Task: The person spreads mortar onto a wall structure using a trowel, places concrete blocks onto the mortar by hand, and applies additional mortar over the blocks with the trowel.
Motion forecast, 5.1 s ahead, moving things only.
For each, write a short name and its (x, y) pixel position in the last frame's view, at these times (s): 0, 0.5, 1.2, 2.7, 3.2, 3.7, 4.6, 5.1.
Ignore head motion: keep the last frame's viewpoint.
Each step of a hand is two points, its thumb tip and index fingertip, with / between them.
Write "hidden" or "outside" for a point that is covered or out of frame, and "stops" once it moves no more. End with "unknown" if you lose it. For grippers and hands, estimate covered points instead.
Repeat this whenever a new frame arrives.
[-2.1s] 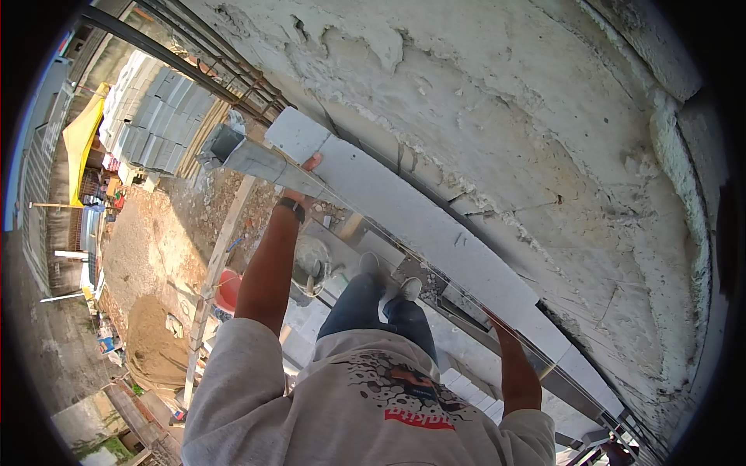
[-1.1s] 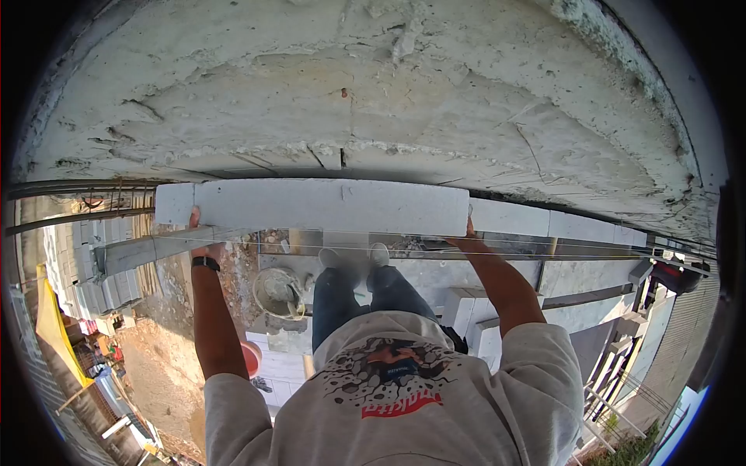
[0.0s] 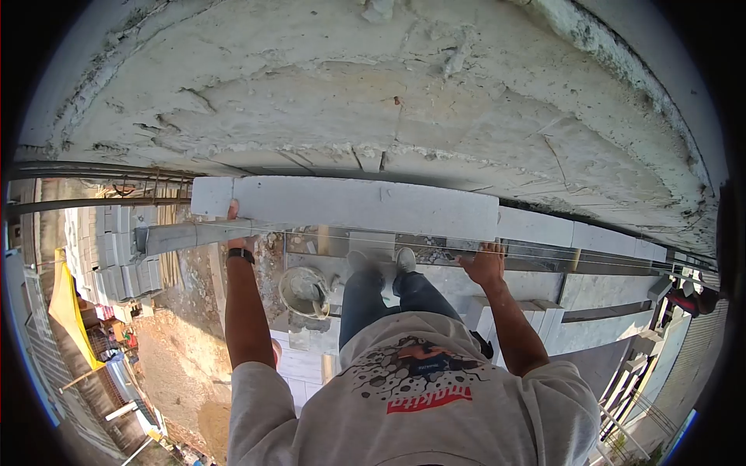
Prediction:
left hand: (229, 203)/(243, 195) (236, 203)/(238, 192) (234, 239)/(231, 232) (250, 236)/(238, 223) (252, 236)/(241, 227) (255, 234)/(245, 232) (261, 241)/(246, 235) (238, 243)/(234, 236)
right hand: (459, 259)/(479, 236) (374, 229)/(372, 214) (315, 241)/(309, 223) (276, 236)/(257, 224) (274, 235)/(259, 226) (271, 233)/(259, 224) (268, 233)/(259, 221) (266, 234)/(257, 199)

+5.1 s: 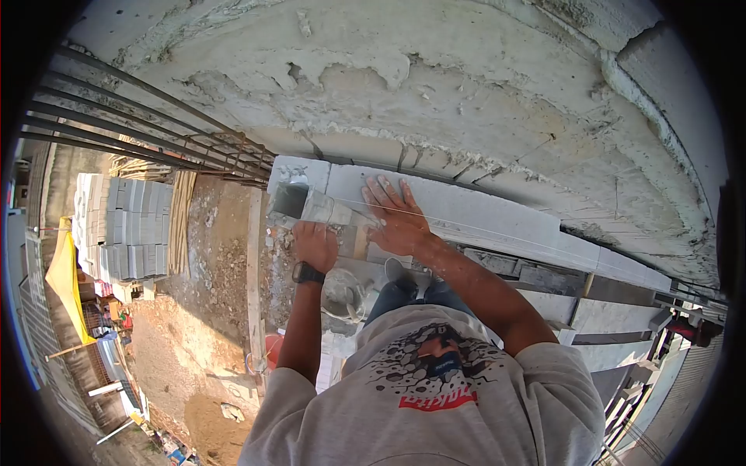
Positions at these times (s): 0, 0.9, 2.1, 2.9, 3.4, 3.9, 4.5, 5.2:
left hand: (330, 232)/(325, 223) (331, 220)/(330, 189) (436, 292)/(425, 263) (405, 352)/(387, 350) (378, 374)/(359, 373) (346, 348)/(346, 346) (334, 311)/(325, 308) (343, 308)/(331, 299)
right hand: (373, 225)/(369, 189) (468, 217)/(489, 189) (566, 243)/(587, 228) (487, 315)/(485, 303) (439, 296)/(437, 284) (362, 325)/(365, 318) (350, 307)/(354, 299) (365, 306)/(364, 298)

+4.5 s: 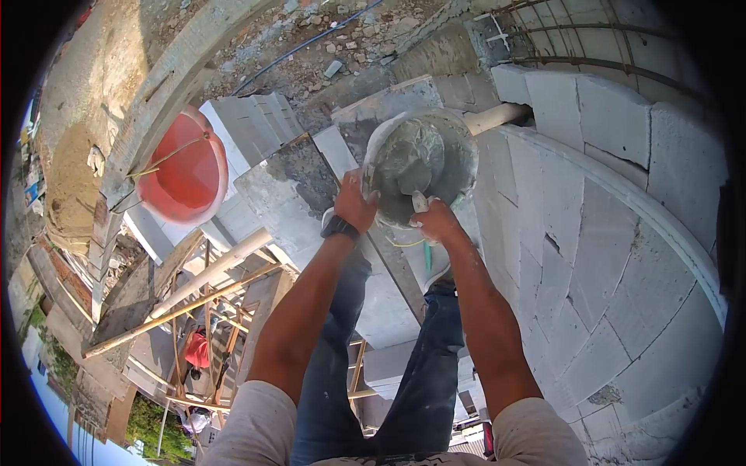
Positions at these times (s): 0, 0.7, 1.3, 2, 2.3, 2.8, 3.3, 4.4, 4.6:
trowel with wooden handle: (416, 190) (431, 214) (439, 192) (548, 336) hidden hidden hidden hidden hidden
grey mortar bucket: (421, 167) (450, 175) (422, 164) stops
left hand: (376, 194)/(364, 170) (416, 218)/(415, 180) (371, 187)/(362, 158) (350, 295)/(318, 244) (313, 342)/(258, 274) (550, 433)/(532, 409) (460, 404)/(413, 381) (465, 428)/(417, 409) (473, 427)/(423, 407)
right hand: (415, 220)/(425, 208) (429, 237)/(435, 218) (445, 252)/(449, 237) (521, 405)/(518, 383) outside unknown

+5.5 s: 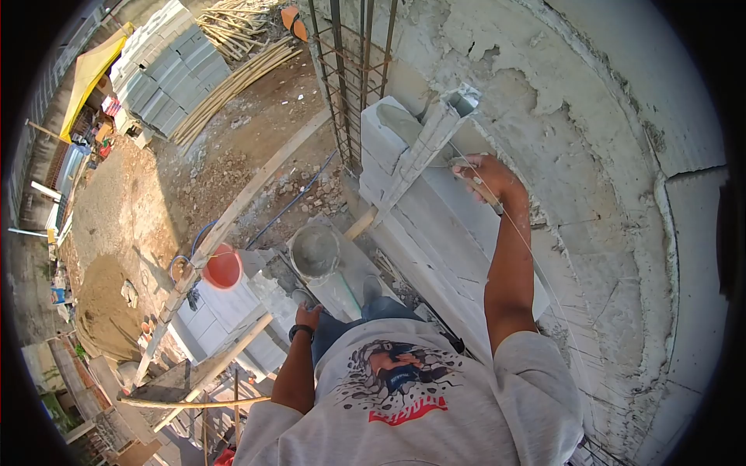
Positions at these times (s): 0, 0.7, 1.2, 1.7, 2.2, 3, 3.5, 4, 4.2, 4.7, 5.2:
trowel with wooden handle: (455, 163) (482, 215) (497, 230) (486, 211) (439, 157) (499, 245) (367, 264) (317, 245) (314, 261) (321, 266) (325, 262)
left hand: (320, 306)/(303, 300) (320, 296)/(304, 287) (332, 294)/(315, 283) (325, 297)/(310, 285) (325, 302)/(310, 296) (334, 286)/(319, 276) (321, 297)/(310, 290) (297, 268)/(289, 259) (303, 269)/(297, 259) (311, 273)/(301, 261) (302, 281)/(289, 271)
right hand: (456, 170)/(461, 168) (499, 242)/(500, 231) (499, 258)/(504, 236) (486, 240)/(495, 220) (448, 171)/(454, 173) (513, 276)/(515, 270) (381, 296)/(388, 285) (322, 254)/(324, 254) (318, 272)/(321, 270) (321, 280)/(328, 276) (330, 286)/(333, 283)

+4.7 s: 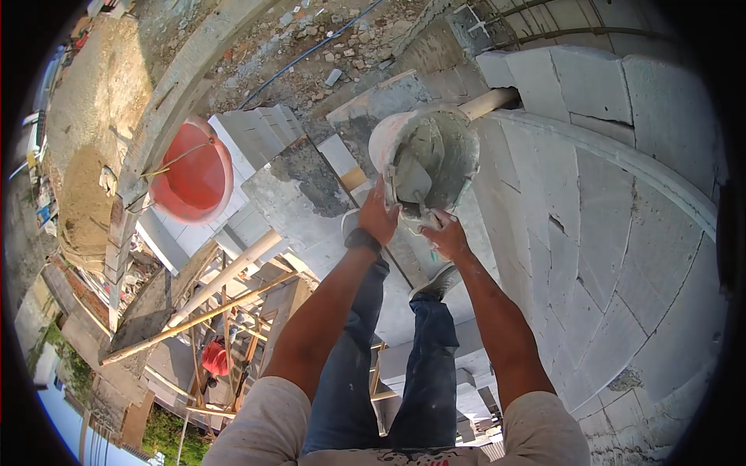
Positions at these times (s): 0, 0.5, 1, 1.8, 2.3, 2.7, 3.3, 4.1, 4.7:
trowel with wooden handle: (417, 192) (464, 214) (656, 414) hidden hidden hidden hidden hidden hidden
grey mortar bucket: (427, 160) (405, 159) stops
left hand: (396, 207)/(374, 175) (368, 216)/(340, 190) (446, 369)/(412, 341) (423, 372)/(397, 343) (392, 357)/(353, 312) (445, 357)/(406, 299) (461, 347)/(437, 286) (476, 356)/(454, 300) (429, 322)/(404, 276)
right hand: (420, 231)/(427, 216) (466, 279)/(466, 265) (621, 449)/(626, 436) unknown

